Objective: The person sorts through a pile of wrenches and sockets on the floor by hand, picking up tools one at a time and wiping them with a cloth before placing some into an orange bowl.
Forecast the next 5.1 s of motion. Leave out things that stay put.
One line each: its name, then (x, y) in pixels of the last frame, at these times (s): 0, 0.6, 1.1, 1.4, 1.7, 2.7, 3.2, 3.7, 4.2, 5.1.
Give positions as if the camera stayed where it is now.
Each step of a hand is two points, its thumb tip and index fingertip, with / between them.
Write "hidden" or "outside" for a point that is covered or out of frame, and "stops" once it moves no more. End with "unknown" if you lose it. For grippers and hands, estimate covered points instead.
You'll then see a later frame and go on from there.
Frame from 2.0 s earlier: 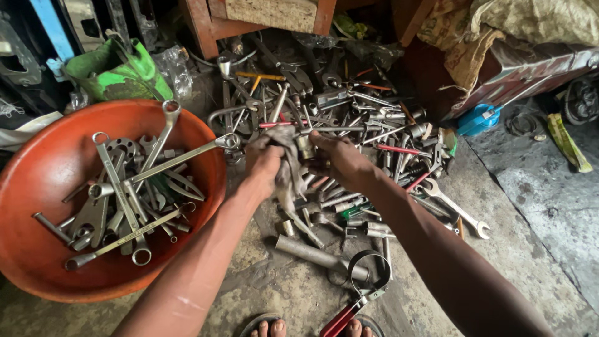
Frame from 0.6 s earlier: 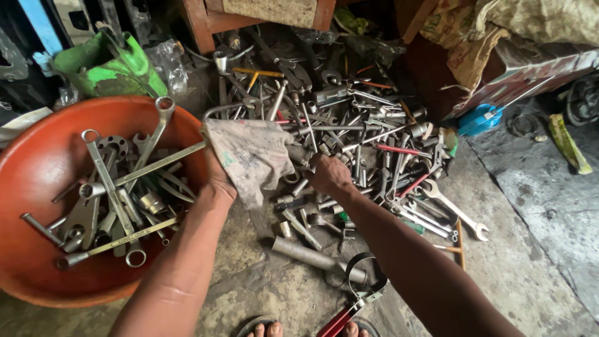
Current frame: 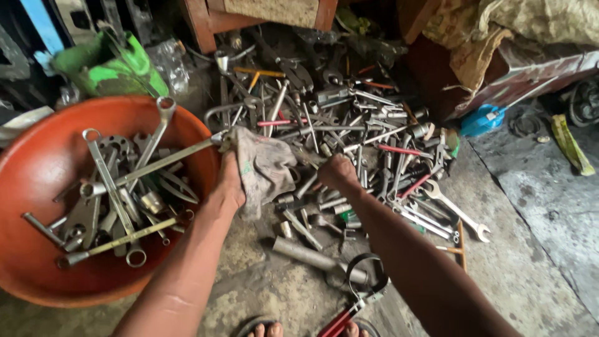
grey cloth rag: (262, 167) (283, 169) (285, 161) (266, 148) (288, 172) (290, 170) (272, 169) (289, 148) (287, 165) (276, 162)
small flat steel spanner: (307, 159) (293, 162) (296, 160) (301, 155) (286, 156) (298, 165) (302, 149) (306, 141) (299, 153) (299, 156)
left hand: (245, 137)/(264, 143) (285, 153)/(288, 153) (277, 145)/(281, 144) (269, 141)/(274, 139) (276, 141)/(279, 138) (290, 161)/(289, 154) (269, 144)/(280, 152) (292, 143)/(294, 141) (289, 152)/(291, 154) (267, 149)/(271, 141)
right hand: (320, 171)/(326, 176) (299, 165)/(296, 160) (304, 162)/(303, 164) (310, 163)/(308, 158) (293, 156)/(293, 164) (316, 160)/(310, 165) (320, 152)/(318, 156) (309, 153)/(310, 149) (307, 160)/(304, 154) (316, 156)/(303, 156)

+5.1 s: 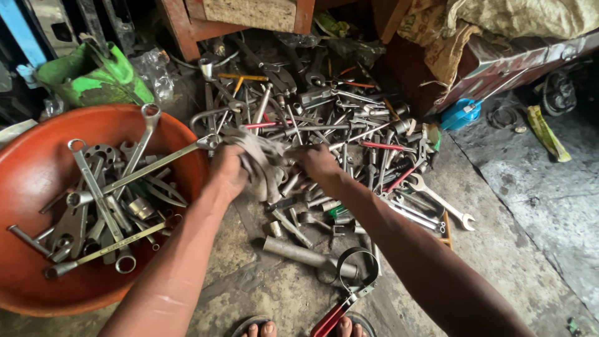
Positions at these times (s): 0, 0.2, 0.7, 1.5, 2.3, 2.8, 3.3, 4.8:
grey cloth rag: (259, 161) (256, 163) (262, 174) (239, 165) (251, 163) (291, 173) (287, 178) (297, 159)
small steel socket tool: hidden hidden hidden hidden (331, 150) (292, 133) (276, 164) (243, 160)
left hand: (249, 149)/(253, 141) (252, 160)/(256, 145) (231, 163)/(252, 151) (212, 143)/(237, 139) (227, 144)/(252, 137) (274, 145)/(289, 149) (266, 140)/(277, 141) (257, 148)/(262, 154)
right hand: (298, 153)/(285, 154) (299, 135)/(292, 134) (316, 140)/(315, 146) (322, 161)/(332, 172) (317, 161)/(321, 161) (304, 138)/(298, 138) (290, 159)/(285, 160) (298, 153)/(292, 151)

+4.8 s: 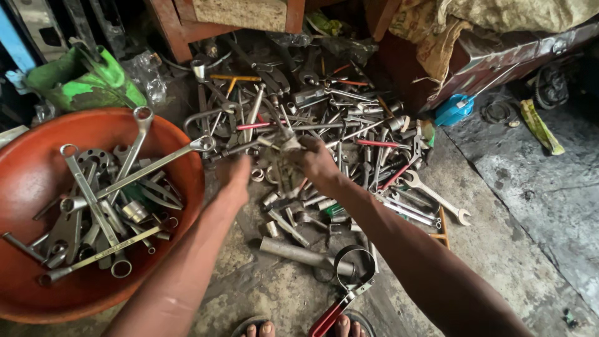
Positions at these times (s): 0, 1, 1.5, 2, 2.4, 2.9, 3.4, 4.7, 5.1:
grey cloth rag: (288, 159) (300, 179) (277, 169) (240, 155) (245, 150) (257, 156) (254, 141) (268, 166) (250, 156)
small steel socket tool: (234, 161) (152, 143) hidden hidden hidden hidden hidden hidden hidden
large steel socket: hidden hidden hidden hidden hidden (291, 144) (270, 148) (268, 154) (301, 157)
left hand: (248, 149)/(254, 155) (167, 132)/(165, 136) (249, 145)/(253, 148) (228, 140)/(249, 142) (223, 147)/(242, 138) (258, 149)/(266, 154) (250, 129)/(259, 133) (266, 146)/(266, 145) (226, 132)/(246, 133)
right hand: (288, 153)/(282, 151) (300, 160)/(297, 156) (288, 157)/(266, 138) (320, 143)/(316, 137) (339, 189)/(329, 179) (306, 161)/(301, 160) (268, 155)/(265, 152) (277, 154)/(272, 162) (297, 154)/(290, 159)

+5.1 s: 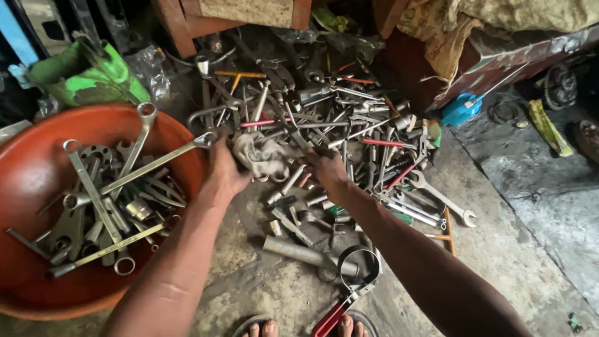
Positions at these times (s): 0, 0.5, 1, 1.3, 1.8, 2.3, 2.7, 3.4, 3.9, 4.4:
grey cloth rag: (259, 154) (246, 147) (267, 164) (269, 178) (238, 166) (263, 169) (248, 149) (252, 154) (263, 164) (273, 168)
large steel socket: (312, 156) (271, 162) (286, 159) (282, 163) (228, 189) (158, 222) stops
long steel socket wrench: hidden hidden hidden hidden hidden hidden hidden hidden (342, 147) (356, 126)
left hand: (236, 130)/(257, 132) (245, 112)/(259, 122) (274, 127)/(262, 142) (268, 137)/(262, 152) (228, 134)/(234, 139) (247, 134)/(263, 137) (214, 124)/(232, 118) (231, 125)/(236, 127) (251, 132)/(260, 135) (271, 142)/(277, 145)
right hand: (306, 153)/(299, 158) (266, 160)/(261, 167) (290, 166)/(286, 163) (294, 169)/(286, 164) (309, 147)/(328, 167) (323, 141)/(320, 139) (344, 163)/(352, 165) (343, 162)/(352, 168) (345, 162)/(345, 172) (342, 146)/(339, 152)

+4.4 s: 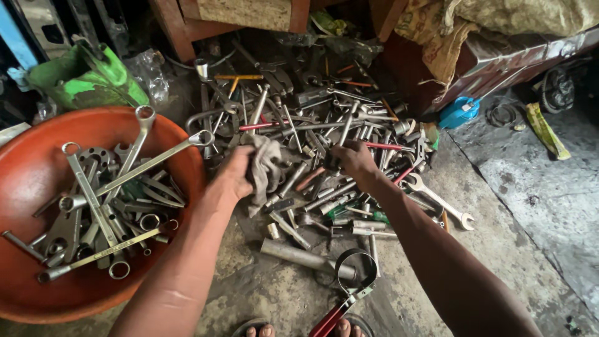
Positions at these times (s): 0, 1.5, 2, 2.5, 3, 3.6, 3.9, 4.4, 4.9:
grey cloth rag: (265, 168) (258, 151) (258, 133) (271, 143) (272, 135) (249, 147) (253, 146) (245, 124) (282, 157)
long steel socket wrench: (347, 126) (278, 135) (272, 153) (273, 140) (282, 151) (239, 138) (245, 137) (258, 145) (268, 108)
left hand: (263, 143)/(268, 146) (246, 123)/(265, 125) (247, 116)/(273, 120) (276, 137)/(285, 137) (276, 139)/(278, 133) (221, 108)/(233, 104) (228, 110)/(242, 107) (243, 120)/(251, 118) (277, 130)/(289, 135)
right hand: (334, 147)/(330, 153) (293, 139)/(290, 163) (279, 146)/(281, 160) (306, 130)/(296, 136) (293, 146)/(289, 147) (265, 153)/(257, 152) (273, 151)/(264, 150) (266, 164)/(261, 153) (290, 132)/(290, 123)

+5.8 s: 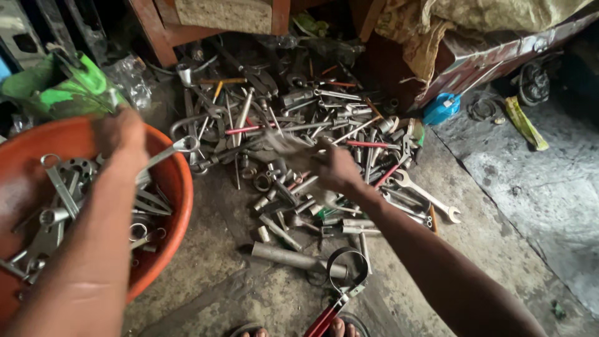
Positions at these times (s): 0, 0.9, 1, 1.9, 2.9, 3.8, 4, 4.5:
grey cloth rag: (299, 154) (262, 163) (255, 141) (277, 146) (279, 158) (235, 138) (236, 153) (278, 154)
long steel socket wrench: (114, 101) (125, 173) stops
steel tube spanner: hidden (326, 201) (326, 201) (326, 201) (326, 201) (326, 201) (322, 207) (269, 113)
left hand: (134, 107)/(134, 117) (244, 138)/(253, 154) (228, 113)/(248, 129) (250, 142)/(251, 123) (235, 139)/(242, 146) (232, 120)/(245, 120) (226, 127)/(240, 130) (272, 123)/(279, 132)
right hand: (310, 159)/(308, 144) (294, 154)/(294, 138) (285, 155)/(287, 144) (306, 142)/(301, 151) (308, 129)/(300, 126) (327, 195)/(321, 189) (327, 195)/(320, 192) (286, 144)/(291, 132)

